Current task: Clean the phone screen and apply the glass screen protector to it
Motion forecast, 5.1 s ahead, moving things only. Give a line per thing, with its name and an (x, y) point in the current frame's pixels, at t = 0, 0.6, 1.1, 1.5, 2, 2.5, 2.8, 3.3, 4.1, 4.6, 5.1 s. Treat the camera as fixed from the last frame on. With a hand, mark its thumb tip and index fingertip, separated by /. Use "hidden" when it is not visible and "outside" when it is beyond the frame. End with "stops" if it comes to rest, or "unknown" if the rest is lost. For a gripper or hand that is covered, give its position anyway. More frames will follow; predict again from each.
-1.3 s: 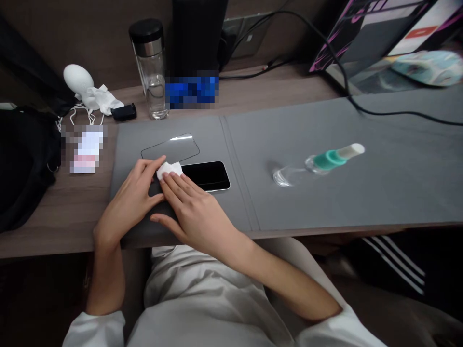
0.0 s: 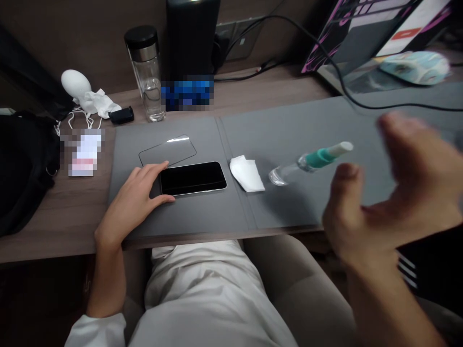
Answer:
clear spray bottle with teal collar: (305, 164) (296, 188) (289, 207) (280, 211) (296, 200) (277, 205) (283, 207) (266, 207) (270, 203) (269, 213) (219, 202)
left hand: (173, 197)/(171, 163) (177, 201)/(178, 171) (177, 203)/(179, 172) (177, 202)/(179, 168) (178, 204)/(179, 167) stops

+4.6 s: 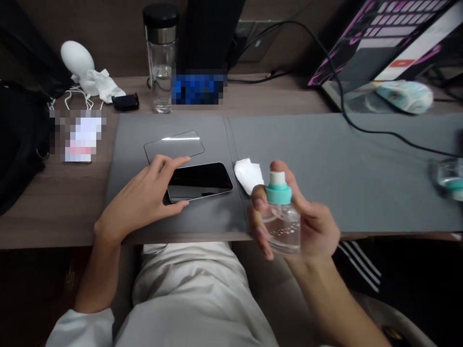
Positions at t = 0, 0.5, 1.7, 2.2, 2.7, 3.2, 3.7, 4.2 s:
folded white wipe: (248, 174) (248, 174) (248, 174) (248, 174) (247, 165) (218, 173) (212, 163) (206, 173)
clear spray bottle with teal collar: (281, 217) (228, 202) (333, 166) (330, 174) stops
left hand: (182, 201)/(189, 162) (183, 202)/(190, 160) (179, 200)/(189, 156) stops
right hand: (291, 196)/(272, 167) (214, 205)/(205, 184) (302, 172)/(363, 129) (288, 178)/(293, 145) (256, 183)/(243, 165) (208, 209)/(208, 172) (200, 196)/(200, 165) (194, 211)/(193, 174)

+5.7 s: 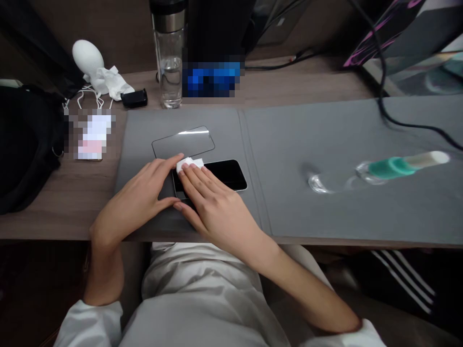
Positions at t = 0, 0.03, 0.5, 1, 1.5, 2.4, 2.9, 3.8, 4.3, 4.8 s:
folded white wipe: (190, 167) (188, 166) (182, 181) (179, 178) (202, 167) (240, 170) (244, 175) (273, 158) (278, 154) (278, 154)
glass screen protector: (183, 144) (183, 144) (183, 144) (183, 144) (183, 144) (183, 144) (183, 144) (184, 142) (223, 165) (242, 188)
left hand: (175, 197)/(186, 159) (173, 196)/(185, 157) (148, 168)/(173, 149) (158, 167)/(179, 158) (159, 167)/(178, 161) (190, 199)/(191, 162) (186, 194)/(187, 158) (163, 162)/(164, 127) (174, 192)/(187, 166) (190, 205)/(206, 183)
right hand: (176, 203)/(179, 173) (175, 203)/(178, 171) (167, 226)/(171, 189) (165, 225)/(169, 189) (189, 201)/(191, 172) (227, 199)/(226, 169) (277, 205)/(236, 181) (264, 176)/(259, 146) (264, 211)/(288, 135) (284, 233)/(298, 139)

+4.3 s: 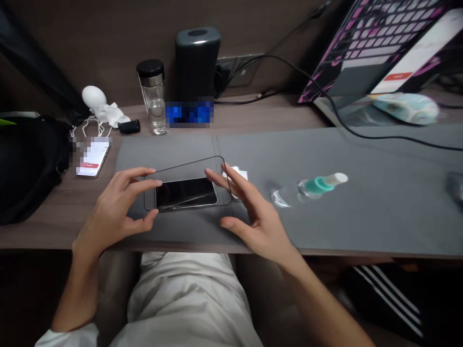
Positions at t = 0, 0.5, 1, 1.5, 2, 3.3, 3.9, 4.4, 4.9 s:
folded white wipe: (237, 176) (237, 176) (237, 176) (237, 176) (234, 183) (206, 189) (202, 191) (195, 184) (191, 191)
glass screen protector: (187, 184) (199, 201) (209, 215) (205, 219) (114, 147) (130, 153) (134, 153) (142, 154) (142, 157)
left hand: (153, 205)/(160, 185) (164, 216)/(174, 198) (154, 197)/(173, 182) (167, 197)/(215, 215) (101, 168)/(125, 143) (121, 174)/(141, 154) (135, 176)/(137, 149) (144, 180)/(143, 151) (143, 180)/(144, 152)
right hand: (216, 221)/(226, 165) (224, 237)/(231, 168) (239, 246)/(241, 183) (240, 241)/(241, 186) (238, 198)/(239, 179) (198, 220)/(198, 183) (188, 225)/(192, 186) (179, 214)/(186, 180) (176, 223)/(180, 187)

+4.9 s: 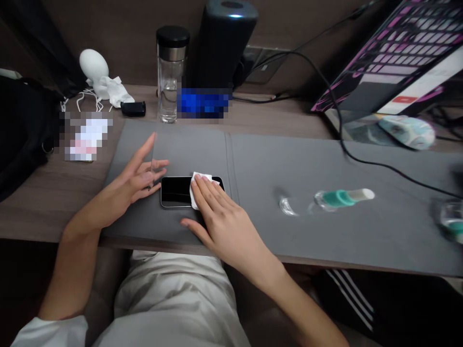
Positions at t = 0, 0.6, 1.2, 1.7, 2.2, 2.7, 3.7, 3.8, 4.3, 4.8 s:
folded white wipe: (201, 188) (197, 194) (189, 196) (182, 197) (171, 187) (170, 186) (270, 165) stops
glass screen protector: (155, 142) (154, 142) (153, 141) (154, 141) (126, 118) (124, 114) (195, 174) (194, 185) (195, 189) (197, 188)
left hand: (154, 170)/(154, 136) (153, 171)/(154, 137) (153, 169)/(153, 137) (157, 173)/(151, 137) (137, 153)/(128, 124) (134, 152)/(125, 125) (166, 202)/(187, 168) (167, 207)/(193, 178) (171, 205)/(194, 184) (176, 202)/(195, 171)
right hand: (182, 221)/(188, 182) (178, 230)/(183, 187) (171, 232)/(177, 191) (162, 237)/(169, 192) (159, 213)/(161, 184) (157, 210)/(157, 183) (246, 200)/(263, 151) (229, 208)/(242, 156) (218, 206)/(215, 167) (221, 205)/(218, 169)

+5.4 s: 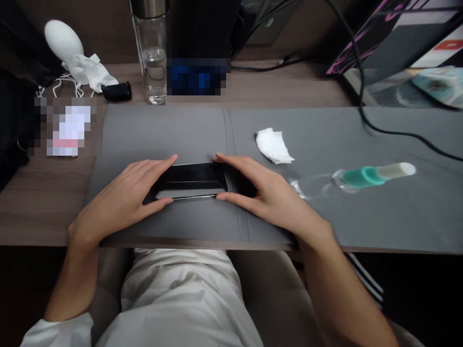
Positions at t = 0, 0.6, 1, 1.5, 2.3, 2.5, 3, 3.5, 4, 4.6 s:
left hand: (172, 200)/(181, 158) (173, 201)/(180, 160) (173, 200)/(182, 172) (171, 200)/(180, 175) (170, 200)/(181, 177) (170, 200)/(181, 177) (170, 199)/(182, 178) (171, 198)/(181, 175) (173, 200)/(180, 167) (171, 201)/(177, 167)
right hand: (218, 196)/(214, 156) (217, 195)/(211, 157) (217, 194)/(211, 161) (217, 194)/(213, 170) (218, 198)/(221, 178) (219, 198)/(221, 179) (220, 196)/(222, 184) stops

